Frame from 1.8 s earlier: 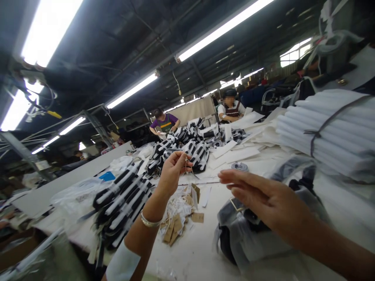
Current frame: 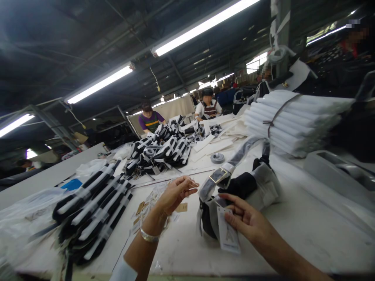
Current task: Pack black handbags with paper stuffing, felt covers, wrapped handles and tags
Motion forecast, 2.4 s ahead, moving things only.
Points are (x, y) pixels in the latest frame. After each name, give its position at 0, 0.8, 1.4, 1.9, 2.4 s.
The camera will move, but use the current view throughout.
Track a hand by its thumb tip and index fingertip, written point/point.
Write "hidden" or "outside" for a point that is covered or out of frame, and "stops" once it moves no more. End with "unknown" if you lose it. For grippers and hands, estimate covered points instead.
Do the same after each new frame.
hang tag with white string: (229, 230) (214, 205) (230, 207) (202, 205) (195, 206)
left hand: (191, 180)/(192, 186) (187, 200)/(189, 181) (189, 201)/(193, 184) (207, 213)/(204, 191) (196, 210)/(191, 200)
right hand: (225, 210)/(218, 197) (220, 204)/(215, 201) (231, 209)/(226, 206) (206, 199)/(196, 185) (216, 204)/(203, 196)

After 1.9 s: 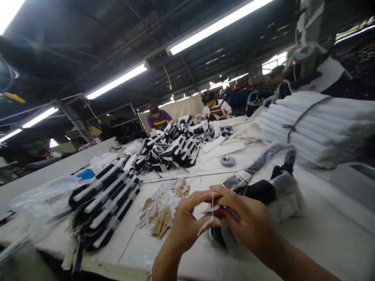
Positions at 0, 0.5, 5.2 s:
hang tag with white string: (216, 211) (207, 210) hidden
left hand: (221, 220)/(217, 195) (208, 215)/(202, 203) (207, 207)/(206, 198)
right hand: (220, 204)/(211, 188) (231, 211)/(217, 201) (297, 139)/(301, 152)

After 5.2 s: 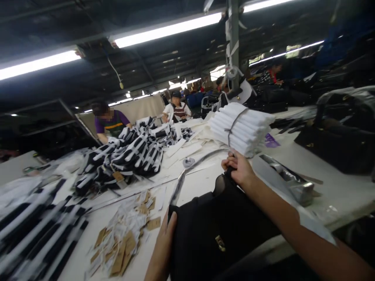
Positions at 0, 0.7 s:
black handbag with gold clasp: (217, 234) (199, 222)
left hand: (171, 220)/(171, 209) (200, 256)/(203, 219)
right hand: (231, 145)/(233, 155) (227, 238)/(203, 215)

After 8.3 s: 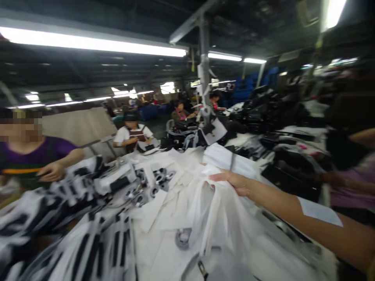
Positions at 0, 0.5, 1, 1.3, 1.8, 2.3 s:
bundle of white wrapping strips: (217, 211) (361, 219) outside outside outside outside
right hand: (211, 179)/(202, 168) (358, 187)/(322, 175) outside/(355, 192) outside/(373, 193) outside outside

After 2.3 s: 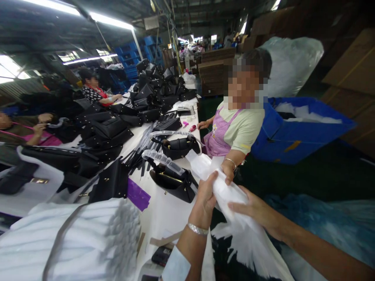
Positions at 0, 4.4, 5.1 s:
bundle of white wrapping strips: (234, 207) (181, 245) (174, 223)
right hand: (228, 202)/(228, 188) (170, 243)/(176, 241) (181, 222)/(176, 216)

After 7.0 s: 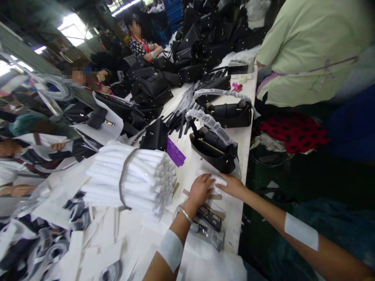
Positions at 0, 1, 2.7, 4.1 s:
left hand: (213, 187)/(215, 179) (213, 192)/(217, 183) outside outside
right hand: (216, 184)/(216, 174) (250, 220)/(251, 222) unknown

